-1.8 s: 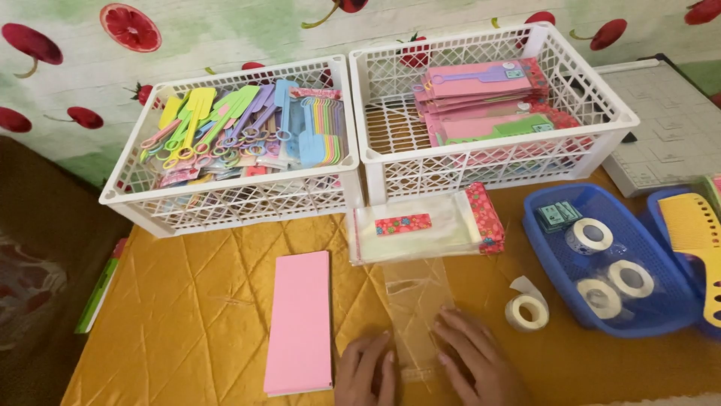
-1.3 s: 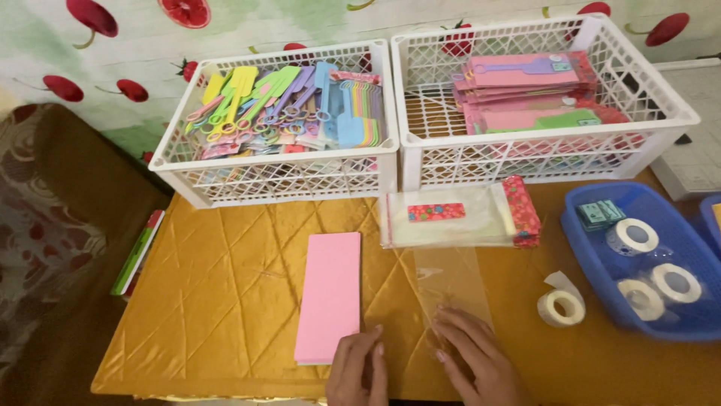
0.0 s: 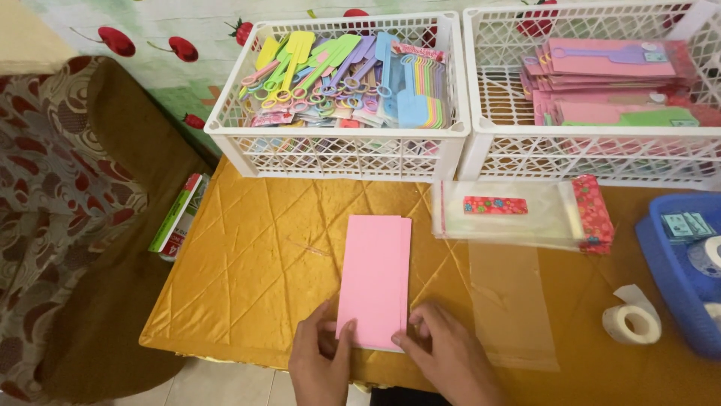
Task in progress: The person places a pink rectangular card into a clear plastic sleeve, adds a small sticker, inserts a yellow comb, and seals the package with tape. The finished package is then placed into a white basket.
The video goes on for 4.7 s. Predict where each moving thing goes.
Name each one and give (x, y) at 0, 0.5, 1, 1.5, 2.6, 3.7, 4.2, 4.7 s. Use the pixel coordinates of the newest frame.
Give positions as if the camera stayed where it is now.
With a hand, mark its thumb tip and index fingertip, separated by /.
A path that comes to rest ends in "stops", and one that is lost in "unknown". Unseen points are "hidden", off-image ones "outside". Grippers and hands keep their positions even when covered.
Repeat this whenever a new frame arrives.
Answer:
pink rectangular card: (373, 280) (379, 274) (451, 277) (532, 285) (574, 401) (584, 395) (575, 397) (585, 395)
clear plastic sleeve with floral header: (507, 282) (507, 282) (507, 282) hidden (527, 271) (539, 273) (538, 269) (536, 268)
left hand: (352, 323)/(327, 302) (350, 333)/(352, 335) (438, 345)/(432, 346) (512, 376)/(508, 336) (519, 317)/(519, 320) (535, 332)/(557, 321) (531, 319)/(565, 305) (540, 323)/(560, 313)
right hand: (398, 338)/(420, 338) (414, 331)/(408, 328) (475, 334)/(464, 335) (564, 340)/(555, 354) outside outside/(616, 402) outside outside

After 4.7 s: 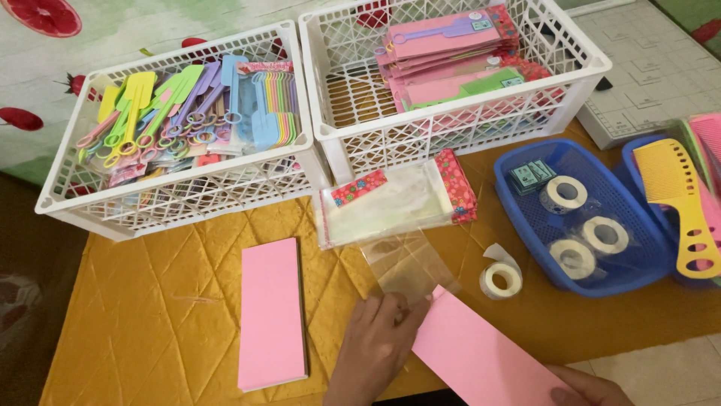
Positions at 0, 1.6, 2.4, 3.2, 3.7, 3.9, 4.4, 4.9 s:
pink rectangular card: (487, 358) (483, 368) (484, 359) (471, 342) (451, 331) (444, 328) (438, 325) (427, 332)
clear plastic sleeve with floral header: (403, 257) (384, 270) (392, 265) (392, 262) (396, 262) (395, 264) (398, 267) (393, 275)
left hand: (411, 312)/(426, 297) (409, 311)/(415, 308) (412, 322)/(421, 319) (416, 325)/(427, 308) (421, 330)/(431, 314) (419, 336)/(432, 318) (392, 329)/(367, 283) (394, 307)/(384, 279)
right hand: (547, 387)/(521, 360) (558, 396)/(534, 368) (540, 379)/(515, 352) (529, 375)/(515, 351) (501, 368)/(486, 338) (491, 365)/(475, 337) (481, 364)/(466, 338) (471, 383)/(457, 348)

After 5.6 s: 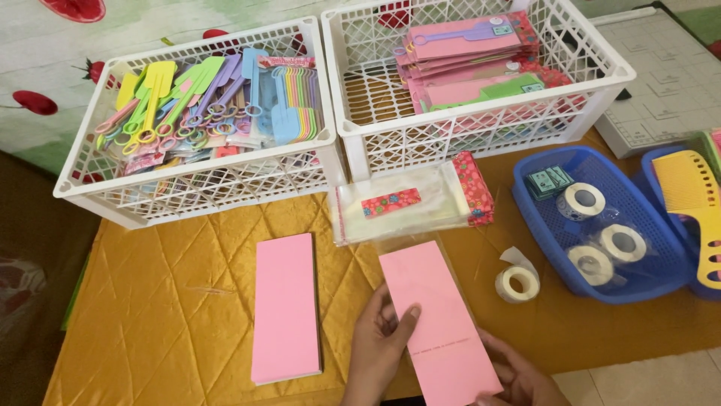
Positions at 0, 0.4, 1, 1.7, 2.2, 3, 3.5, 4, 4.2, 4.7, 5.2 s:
pink rectangular card: (437, 325) (435, 312) (432, 304) (424, 288) (425, 287) (430, 290) (428, 292) (431, 289) (430, 288) (427, 285) (425, 280)
clear plastic sleeve with floral header: (419, 279) (422, 283) (426, 283) (424, 288) (424, 287) (428, 286) (425, 287) (430, 289) (430, 289) (426, 287) (425, 282)
left hand: (417, 308)/(406, 278) (420, 314)/(410, 284) (423, 314)/(415, 284) (426, 324)/(414, 295) (426, 323)/(415, 297) (426, 319)/(413, 294) (423, 317)/(409, 292) (426, 319)/(413, 293) (425, 320)/(412, 293) (418, 317)/(409, 289) (419, 323)/(390, 280)
right hand: (476, 400)/(473, 333) (473, 384)/(476, 316) (461, 380)/(483, 312) (455, 361)/(472, 304) (467, 334)/(471, 297) (463, 333)/(463, 305) (455, 342)/(469, 301) (444, 357)/(468, 294) (442, 357)/(462, 299) (446, 354)/(449, 324) (443, 353)/(445, 320)

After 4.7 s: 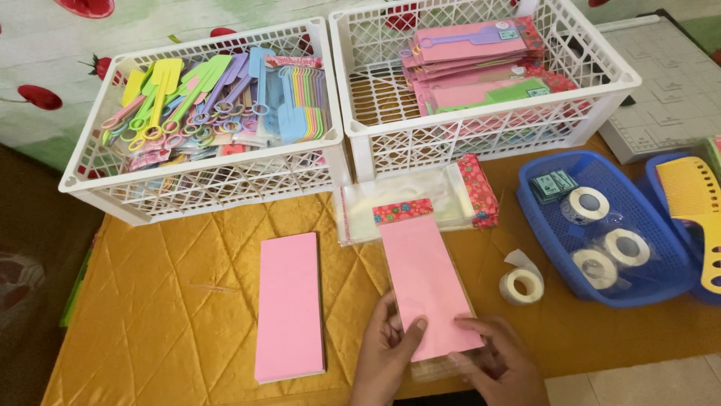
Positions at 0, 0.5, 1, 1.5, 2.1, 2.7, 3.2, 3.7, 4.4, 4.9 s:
pink rectangular card: (429, 286) (427, 281) (424, 278) (420, 278) (415, 275) (400, 267) stops
clear plastic sleeve with floral header: (429, 289) (427, 283) (424, 278) (419, 278) (414, 275) (397, 265) stops
left hand: (424, 318)/(414, 290) (424, 324)/(395, 281) (415, 328)/(394, 291) (410, 331)/(402, 304) (404, 328)/(402, 302) (458, 298)/(461, 277) (499, 251)/(499, 233) (505, 217)/(504, 206) (525, 194)/(523, 182) (527, 197)/(526, 187)
right hand: (451, 356)/(454, 325) (448, 354)/(450, 321) (454, 362)/(457, 310) (452, 359)/(455, 313) (484, 357)/(480, 314) (581, 332)/(577, 292) (619, 259)/(607, 232) (563, 201)/(561, 187) (542, 201)/(554, 190) (549, 193)/(559, 190)

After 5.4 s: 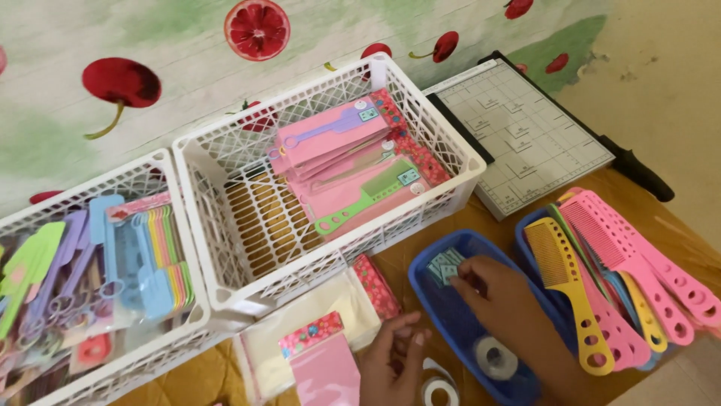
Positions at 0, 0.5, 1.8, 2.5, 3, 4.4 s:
pink rectangular card: (328, 376) (328, 376) (328, 376) (328, 376) (353, 386) (352, 379)
clear plastic sleeve with floral header: (324, 367) (324, 367) (324, 367) (324, 367) (354, 381) (354, 375)
small teal sticker: (449, 272) (424, 382) outside outside outside outside
left hand: (420, 335)/(419, 316) (421, 403)/(413, 379) outside outside outside outside
right hand: (453, 283)/(464, 289) (433, 388)/(444, 398) outside outside outside outside

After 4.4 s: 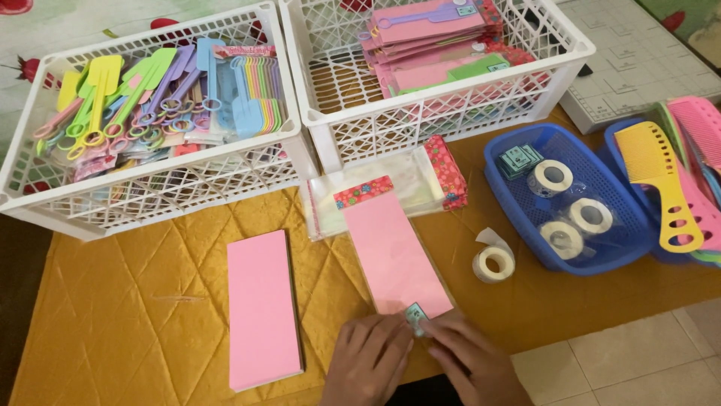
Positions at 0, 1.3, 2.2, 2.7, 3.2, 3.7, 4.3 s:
pink rectangular card: (397, 259) (391, 265) (398, 279) (410, 275) (398, 286) stops
clear plastic sleeve with floral header: (397, 262) (392, 267) (398, 280) (410, 275) (399, 286) stops
small teal sticker: (416, 318) (398, 306) (403, 311) (402, 287) (393, 299) (396, 302) (397, 310)
left hand: (410, 338)/(410, 327) (411, 343)/(408, 334) (351, 320)/(351, 282) (367, 295)/(380, 266) (356, 300)/(424, 275) (360, 301)/(431, 278) (355, 300)/(419, 272)
right hand: (433, 350)/(420, 327) (433, 347)/(410, 318) (446, 330)/(425, 313) (431, 328)/(442, 348) (444, 347)/(430, 327) (434, 361)/(408, 313) (430, 366)/(409, 320)

